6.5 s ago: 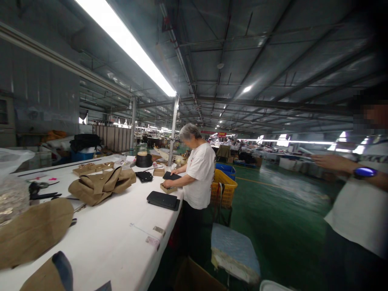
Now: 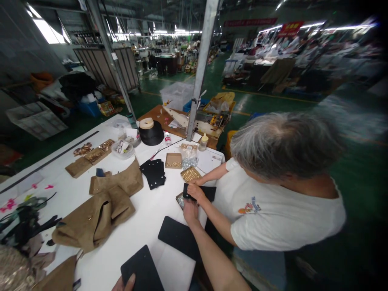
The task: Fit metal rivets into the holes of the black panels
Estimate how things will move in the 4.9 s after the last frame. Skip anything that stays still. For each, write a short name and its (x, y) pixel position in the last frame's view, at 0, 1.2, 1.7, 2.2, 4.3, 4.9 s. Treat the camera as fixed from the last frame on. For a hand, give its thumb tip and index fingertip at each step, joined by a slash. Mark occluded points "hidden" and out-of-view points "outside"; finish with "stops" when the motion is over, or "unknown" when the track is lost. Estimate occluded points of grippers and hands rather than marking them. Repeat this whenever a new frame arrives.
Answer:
black panel with holes: hidden (139, 290) outside outside outside hidden

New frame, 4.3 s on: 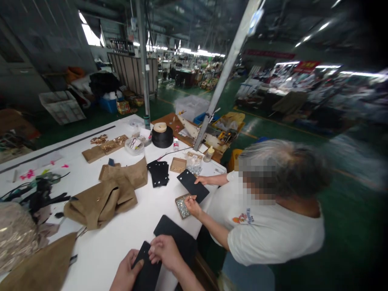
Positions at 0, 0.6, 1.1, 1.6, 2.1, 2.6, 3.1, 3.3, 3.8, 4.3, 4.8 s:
black panel with holes: (147, 271) hidden hidden (134, 272) (125, 283) (120, 275) outside outside outside outside (136, 287)
right hand: (149, 248)/(149, 246) (203, 180)/(207, 177) (190, 207)/(187, 201) (154, 269)/(155, 260) (146, 268)/(148, 267) (142, 276)/(143, 277) (146, 251)/(145, 253) (137, 254)/(136, 251) (136, 259)/(139, 253) (136, 259)/(141, 242) (137, 250)/(143, 245)

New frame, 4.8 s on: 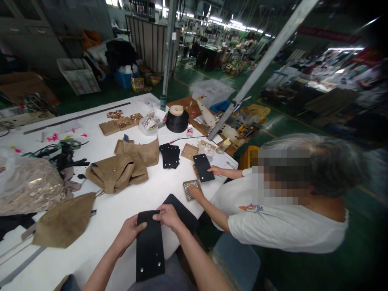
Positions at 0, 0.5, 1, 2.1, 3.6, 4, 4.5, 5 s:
black panel with holes: (150, 245) (132, 233) (131, 239) (132, 259) (129, 258) (133, 256) stops
left hand: (147, 225)/(148, 221) (135, 211)/(136, 212) (136, 211)/(138, 209) (144, 223)/(145, 225) (134, 227)/(140, 222) (136, 228)/(141, 227) (139, 230)/(141, 231) (141, 230)/(142, 227)
right hand: (152, 218)/(156, 215) (169, 205)/(170, 203) unknown

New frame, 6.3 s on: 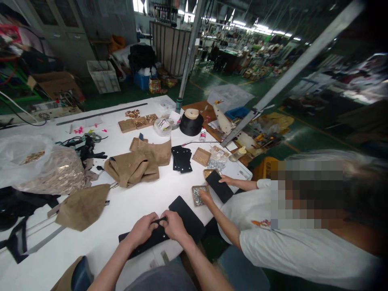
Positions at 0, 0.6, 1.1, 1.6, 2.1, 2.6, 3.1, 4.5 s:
black panel with holes: (149, 240) (184, 169) (183, 160) stops
black panel with holes: (188, 217) (188, 217) (186, 212) (188, 217) (176, 220) (157, 225) (149, 227) (152, 226)
left hand: (156, 225)/(158, 220) (127, 224)/(125, 223) (132, 238)/(131, 237) (144, 243)/(144, 243) (155, 234)/(152, 225) (158, 216)/(156, 213) (147, 211)/(147, 211) (154, 210)/(153, 209)
right hand: (164, 222)/(163, 220) (194, 173)/(195, 172) (182, 213)/(185, 203) (188, 230)/(191, 220) (172, 232)/(179, 221) (150, 247)/(167, 217) (181, 216)/(180, 214) unknown

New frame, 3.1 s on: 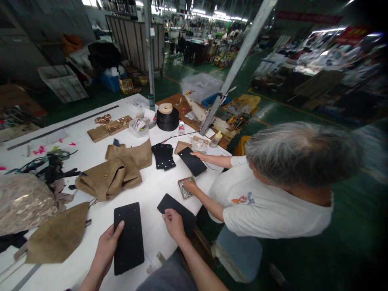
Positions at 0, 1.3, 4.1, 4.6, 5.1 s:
black panel with holes: (129, 238) (133, 235) hidden (137, 233) (126, 242)
small silver rivets: hidden hidden hidden (189, 194) (177, 203)
left hand: (123, 222)/(126, 221) (132, 218)/(133, 217) unknown

